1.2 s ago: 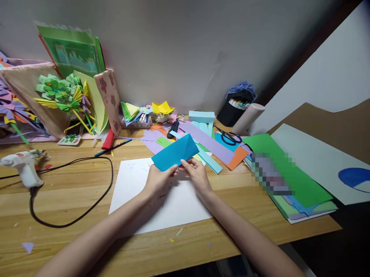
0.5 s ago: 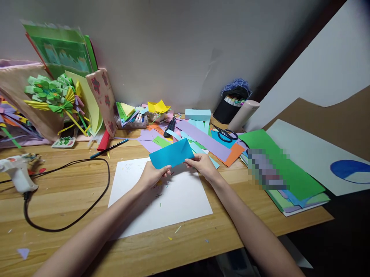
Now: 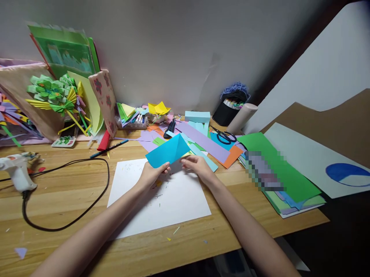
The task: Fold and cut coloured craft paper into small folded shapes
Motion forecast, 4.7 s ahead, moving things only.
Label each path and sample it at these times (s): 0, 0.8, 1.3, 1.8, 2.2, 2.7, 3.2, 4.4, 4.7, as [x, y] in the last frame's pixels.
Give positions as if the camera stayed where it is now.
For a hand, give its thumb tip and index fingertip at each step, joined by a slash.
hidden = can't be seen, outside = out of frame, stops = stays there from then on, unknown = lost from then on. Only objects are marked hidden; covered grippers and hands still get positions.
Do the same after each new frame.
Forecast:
blue folded paper sheet: [168, 152] [170, 154] [172, 151] [171, 154] [175, 154] [173, 152] [171, 166] [166, 179] [160, 186]
left hand: [170, 163]/[168, 165] [171, 165]/[167, 169] [170, 164]/[169, 165] [167, 164]/[167, 170] [161, 162]/[159, 166] [161, 155]/[163, 159] [167, 159]/[166, 163] [158, 171]/[159, 164] [150, 178]/[152, 162]
right hand: [183, 160]/[181, 161] [194, 154]/[195, 156] [180, 159]/[182, 162] [177, 162]/[180, 167] [180, 160]/[183, 164] [183, 157]/[180, 161] [180, 168]/[178, 169] [184, 176]/[172, 166] [180, 185]/[168, 186]

